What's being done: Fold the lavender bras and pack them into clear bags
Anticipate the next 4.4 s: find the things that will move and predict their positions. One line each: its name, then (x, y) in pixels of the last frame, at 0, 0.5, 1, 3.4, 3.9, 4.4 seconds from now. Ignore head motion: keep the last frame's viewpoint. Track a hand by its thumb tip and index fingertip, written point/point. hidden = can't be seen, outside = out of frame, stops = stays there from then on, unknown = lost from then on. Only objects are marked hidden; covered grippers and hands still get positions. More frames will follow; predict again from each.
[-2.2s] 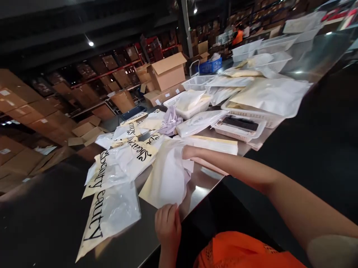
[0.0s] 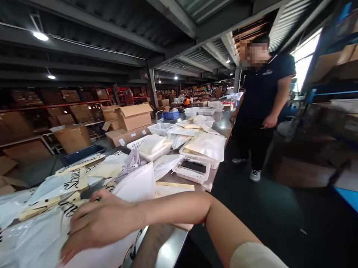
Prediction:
clear bag with cream printed backing: (126, 205) (113, 208) (97, 212) (145, 135) (147, 141) (147, 141)
printed plastic bag with barcode sticker: (39, 234) (39, 234) (39, 234) (39, 234) (1, 250) hidden
right hand: (71, 239)/(67, 246) (183, 149)/(181, 154) (146, 159)/(120, 177) (149, 131)/(150, 132) (94, 204)/(90, 192) unknown

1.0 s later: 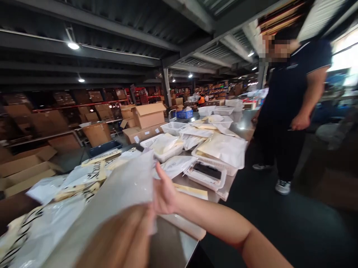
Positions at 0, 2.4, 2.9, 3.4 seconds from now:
clear bag with cream printed backing: (115, 205) (160, 135) (162, 140) (162, 140)
right hand: (160, 160)/(136, 175) (164, 130)/(165, 131) (113, 195)/(110, 184) unknown

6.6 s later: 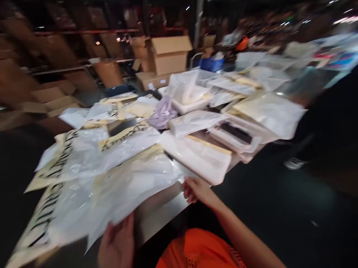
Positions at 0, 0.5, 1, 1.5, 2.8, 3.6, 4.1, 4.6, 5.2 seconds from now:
lavender bra with paper tags: hidden hidden hidden hidden hidden hidden (159, 168) (152, 178) (113, 216)
printed plastic bag with barcode sticker: (134, 190) (129, 190) (112, 204) (158, 181) (161, 193) (160, 206) (67, 239) outside outside
left hand: (119, 209)/(120, 200) (132, 224)/(126, 217) (167, 202)/(180, 217) outside (154, 195)/(152, 193) (129, 187)/(131, 195) unknown
right hand: (182, 176)/(181, 188) (180, 169)/(183, 178) (167, 199)/(177, 208) (192, 156)/(193, 163) (160, 198)/(155, 192) unknown

